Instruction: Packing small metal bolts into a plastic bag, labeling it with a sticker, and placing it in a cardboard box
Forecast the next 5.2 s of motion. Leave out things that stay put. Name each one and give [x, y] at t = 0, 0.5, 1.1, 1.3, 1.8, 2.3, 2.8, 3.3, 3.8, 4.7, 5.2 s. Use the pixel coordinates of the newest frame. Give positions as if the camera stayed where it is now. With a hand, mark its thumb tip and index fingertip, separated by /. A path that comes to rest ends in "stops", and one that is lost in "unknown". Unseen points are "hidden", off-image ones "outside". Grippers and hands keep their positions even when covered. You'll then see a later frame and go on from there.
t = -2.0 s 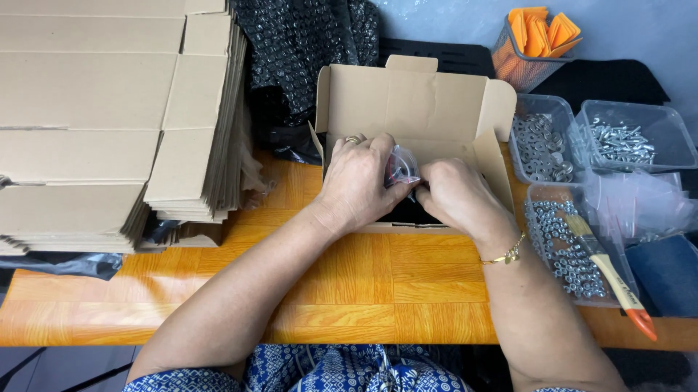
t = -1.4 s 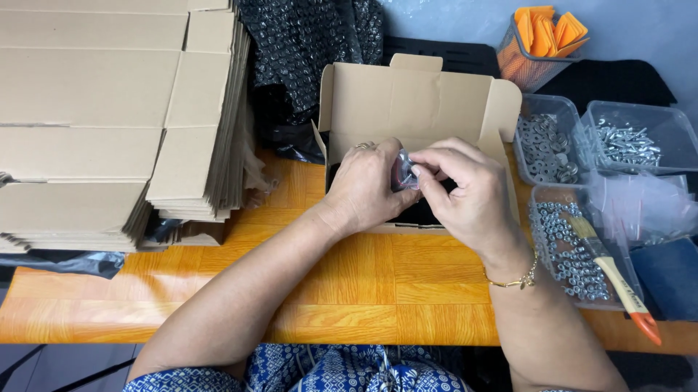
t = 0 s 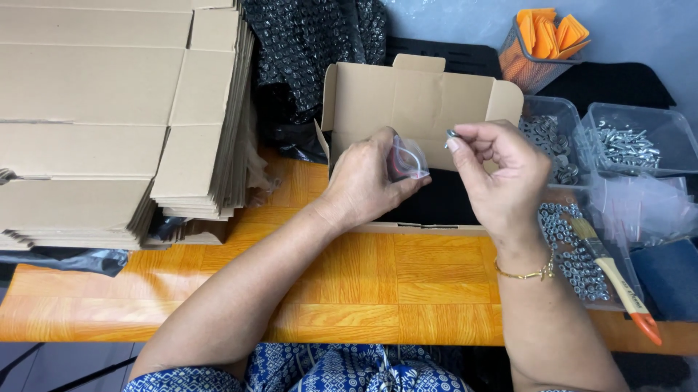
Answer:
small clear zip bag: [407, 160] [405, 169] [443, 145] [443, 140] [445, 124] [432, 127] [432, 130] [429, 137] [424, 142] [431, 158] [414, 172]
left hand: [421, 182]/[397, 160] [426, 195]/[406, 173] [427, 191]/[425, 164] [430, 187]/[426, 162] [420, 150]/[414, 138] [413, 144]/[414, 135] [415, 150]/[406, 124] [411, 147]/[400, 124] [414, 145]/[403, 124] [457, 208]/[424, 121] [435, 191]/[414, 145]
right hand: [453, 139]/[457, 128] [414, 164]/[411, 166] [479, 126]/[475, 138] [480, 126]/[476, 135] [486, 127]/[481, 133] [471, 132]/[465, 138] [466, 133]/[461, 139] [448, 146]/[454, 149] [446, 150]/[451, 150] [443, 156]/[444, 159] [424, 171]/[424, 175]

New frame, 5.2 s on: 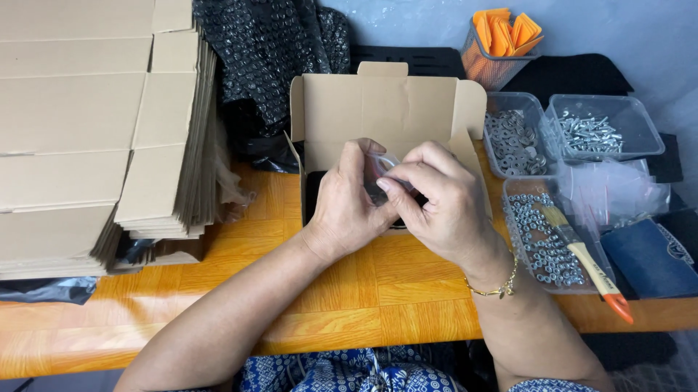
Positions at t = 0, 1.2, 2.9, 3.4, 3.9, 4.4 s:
small clear zip bag: [380, 176] [375, 171] [383, 172] [385, 174] [388, 178] [394, 179]
white NAWRI sticker: hidden hidden hidden hidden [665, 206] [471, 188]
left hand: [403, 193]/[379, 150] [399, 176]/[372, 152] [406, 184]/[384, 156] [409, 187]/[385, 162] [412, 189]/[389, 163] [414, 193]/[392, 165]
right hand: [386, 175]/[387, 179] [533, 173]/[535, 159] unknown

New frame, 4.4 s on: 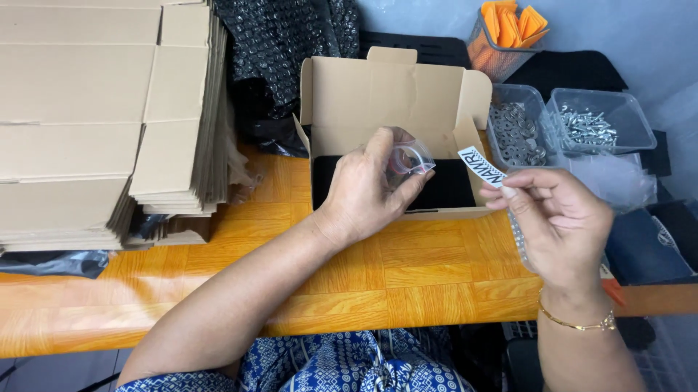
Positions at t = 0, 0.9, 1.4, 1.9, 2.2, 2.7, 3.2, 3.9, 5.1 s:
small clear zip bag: [409, 160] [414, 164] [404, 152] [401, 150] [401, 153] [401, 153] [393, 164] [385, 159] [403, 137]
white NAWRI sticker: [484, 170] [448, 116] [414, 105] [449, 101] [452, 102] [433, 129] [402, 148] [379, 149] [388, 138]
left hand: [428, 174]/[407, 146] [427, 180]/[410, 147] [418, 167]/[398, 137] [415, 165]/[396, 135] [416, 166]/[398, 136] [420, 166]/[394, 137] [409, 169]/[383, 153] [409, 159]/[383, 124] [406, 165]/[396, 141]
right hand: [510, 186]/[508, 184] [454, 139]/[456, 124] [437, 100]/[427, 96] [454, 84]/[458, 91] [446, 96]/[450, 90] [429, 120]/[432, 115] [380, 154]/[389, 152] [389, 141]/[378, 138] [393, 127]/[397, 114]

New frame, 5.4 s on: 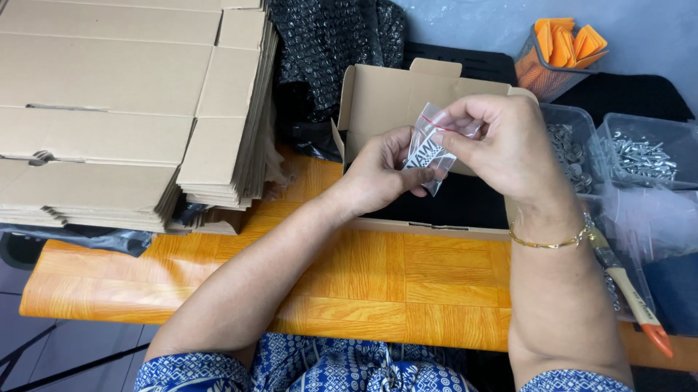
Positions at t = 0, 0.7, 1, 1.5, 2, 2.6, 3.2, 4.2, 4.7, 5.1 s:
small clear zip bag: [436, 150] [428, 139] [433, 144] [426, 132] [421, 139] [421, 138] [421, 139] [418, 137] [419, 141] [417, 147]
white NAWRI sticker: [423, 154] [417, 144] [421, 147] [414, 139] [410, 141] [409, 137] [408, 138] [406, 145] [403, 150] [405, 153]
left hand: [443, 175]/[436, 157] [439, 173]/[429, 153] [441, 167]/[440, 163] [437, 155]/[436, 146] [445, 153]/[437, 149] [440, 135]/[438, 135] [433, 136]/[432, 125] [415, 115]/[413, 118] [414, 119]/[411, 122] [423, 126]/[417, 127]
right hand: [432, 135]/[434, 123] [435, 126]/[435, 113] [441, 121]/[445, 112] [427, 135]/[424, 115] [409, 130]/[421, 135] [420, 127]/[429, 133] [429, 130]/[432, 127] [440, 124]/[439, 126] [439, 128]/[438, 132] [430, 132]/[427, 132]

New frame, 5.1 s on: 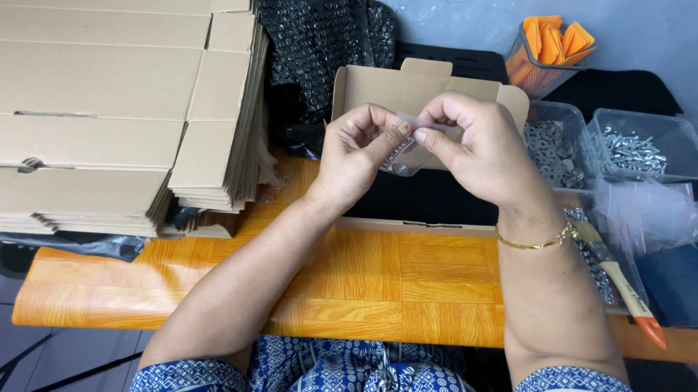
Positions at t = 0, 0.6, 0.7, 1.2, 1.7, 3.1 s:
small clear zip bag: [408, 147] [414, 152] [412, 149] [412, 141] [422, 144] [423, 169]
white NAWRI sticker: [396, 154] [399, 156] [396, 155] [398, 151] [408, 142] [416, 159]
left hand: [413, 126]/[408, 127] [417, 125]/[412, 130] [413, 125]/[407, 131] [402, 119]/[395, 134] [421, 152]/[417, 137] [407, 171]/[391, 133]
right hand: [421, 131]/[417, 132] [421, 135]/[419, 136] [420, 135]/[418, 137] [435, 136]/[448, 142] [425, 125]/[434, 133] [440, 147]/[435, 133]

